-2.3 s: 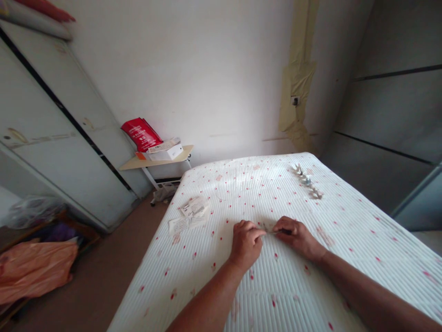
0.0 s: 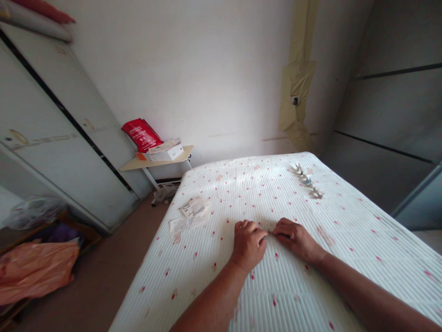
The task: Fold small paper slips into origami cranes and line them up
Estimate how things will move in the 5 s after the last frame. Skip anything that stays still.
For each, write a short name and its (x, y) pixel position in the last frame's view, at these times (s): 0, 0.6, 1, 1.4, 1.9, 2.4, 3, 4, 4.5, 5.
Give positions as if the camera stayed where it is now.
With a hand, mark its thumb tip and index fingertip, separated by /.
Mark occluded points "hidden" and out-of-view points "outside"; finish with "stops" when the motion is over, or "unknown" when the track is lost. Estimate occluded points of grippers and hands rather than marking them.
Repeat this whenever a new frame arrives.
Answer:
right hand: (277, 234)/(274, 239) (279, 231)/(274, 232) (284, 224)/(281, 224) (282, 226)/(280, 229) (276, 236)/(275, 241) (276, 240)/(275, 242) (278, 239)/(273, 240) (280, 245)/(274, 239) (282, 242)/(274, 236) (281, 247)/(273, 240)

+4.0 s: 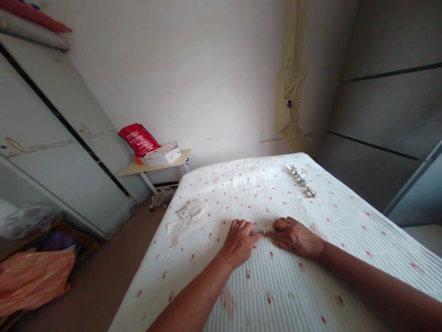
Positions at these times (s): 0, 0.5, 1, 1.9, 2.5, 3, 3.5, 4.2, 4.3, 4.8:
left hand: (257, 236)/(263, 235) (256, 236)/(263, 231) (257, 238)/(264, 236) (258, 238)/(264, 234) (250, 233)/(256, 231) (253, 227)/(258, 224) (258, 224)/(262, 224) (257, 223)/(260, 226) (257, 224)/(260, 226) (258, 228)/(260, 229)
right hand: (274, 242)/(269, 237) (276, 240)/(269, 234) (275, 244)/(268, 237) (278, 231)/(269, 231) (277, 226)/(273, 230) (264, 230)/(268, 232) (265, 227)/(265, 231) stops

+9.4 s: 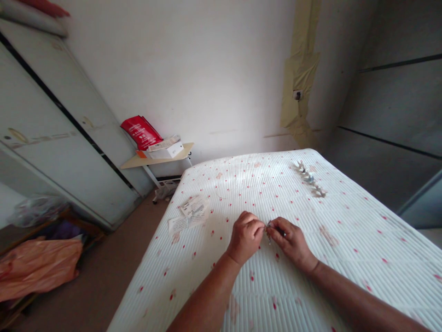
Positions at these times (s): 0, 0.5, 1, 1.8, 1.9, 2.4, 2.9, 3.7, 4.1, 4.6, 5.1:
small origami paper crane: (267, 230) (267, 229) (267, 230) (272, 225) stops
left hand: (260, 227)/(265, 230) (263, 227)/(265, 228) (262, 227)/(266, 231) (270, 233)/(268, 235) (268, 231)/(267, 234) (267, 230)/(266, 233) (261, 236)/(265, 226) (268, 243)/(270, 229) (269, 245)/(272, 233) (265, 241)/(269, 232) (261, 233)/(265, 231)
right hand: (270, 228)/(271, 232) (271, 228)/(271, 233) (271, 228)/(271, 233) (277, 224)/(277, 229) (277, 225)/(277, 230) (285, 226)/(282, 226) (301, 227)/(297, 227) (287, 230)/(283, 231) (287, 231)/(280, 230) (291, 228)/(286, 226) (324, 243)/(321, 243)

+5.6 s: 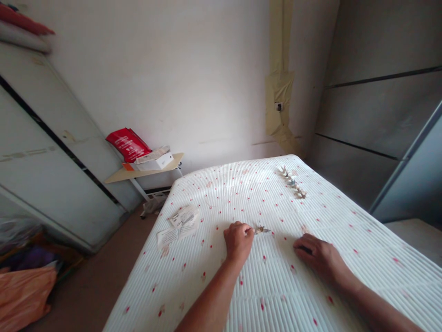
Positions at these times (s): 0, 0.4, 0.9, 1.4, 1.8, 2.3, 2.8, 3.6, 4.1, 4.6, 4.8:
small origami paper crane: (261, 230) (262, 230) (259, 231) (266, 224) (307, 205) stops
left hand: (250, 229)/(251, 232) (244, 231)/(248, 232) (240, 232)/(244, 234) (241, 232)/(244, 233) (241, 232)/(245, 233) (241, 231)/(244, 234) (241, 231)/(244, 233) (241, 231)/(244, 234) (241, 231)/(244, 234) (241, 232)/(243, 234) (234, 242)/(236, 244)
right hand: (299, 248)/(296, 252) (273, 233)/(272, 234) (262, 228)/(266, 232) (271, 222)/(272, 226) (310, 202)/(312, 207) (308, 201)/(311, 206) (307, 201)/(310, 206) (307, 203)/(310, 207) (317, 213)/(318, 215) (317, 238)/(320, 248) (316, 239)/(319, 249)

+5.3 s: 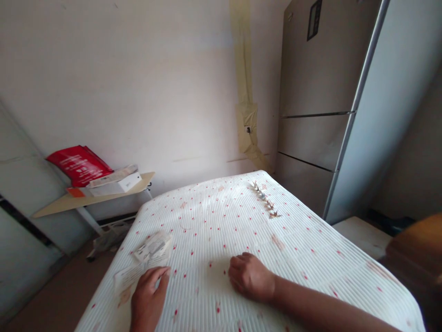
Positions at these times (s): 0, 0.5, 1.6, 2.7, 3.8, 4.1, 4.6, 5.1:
left hand: (168, 272)/(169, 271) (168, 258)/(164, 246) (160, 251)/(155, 245) (156, 251)/(157, 246) (153, 250)/(154, 247) (153, 251)/(154, 247) (154, 252)/(154, 250) (154, 253)/(151, 256)
right hand: (231, 278)/(235, 280) (201, 293)/(206, 289) (197, 291)/(207, 290) (201, 290)/(206, 289) stops

